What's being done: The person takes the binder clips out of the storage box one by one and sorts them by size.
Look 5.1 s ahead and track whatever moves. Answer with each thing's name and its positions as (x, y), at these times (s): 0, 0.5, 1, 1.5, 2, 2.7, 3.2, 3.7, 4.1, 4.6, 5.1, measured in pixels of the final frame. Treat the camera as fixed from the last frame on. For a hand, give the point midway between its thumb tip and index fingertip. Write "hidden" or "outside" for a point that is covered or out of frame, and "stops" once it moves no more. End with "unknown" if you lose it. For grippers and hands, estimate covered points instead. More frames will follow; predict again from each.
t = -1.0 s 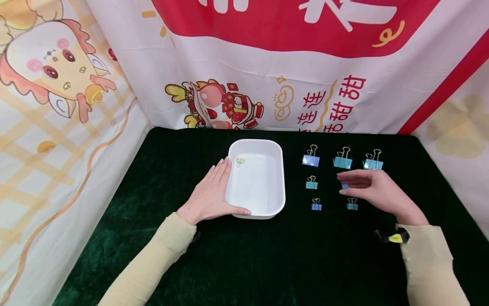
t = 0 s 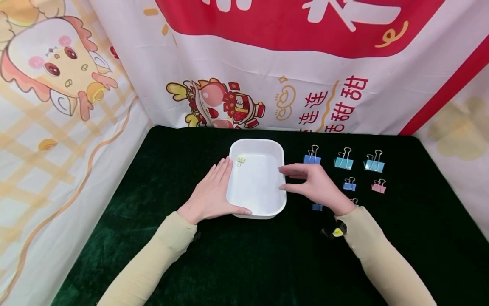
small yellow binder clip: (241, 160) (241, 160) (241, 160) (241, 160) (239, 159) (241, 167) (247, 159) (265, 162) (283, 164) (300, 165) (353, 169)
right hand: (276, 178) (254, 169) (242, 149) (236, 155) (235, 160) (235, 163) (242, 154) (260, 155) (277, 154) (296, 157) (349, 162)

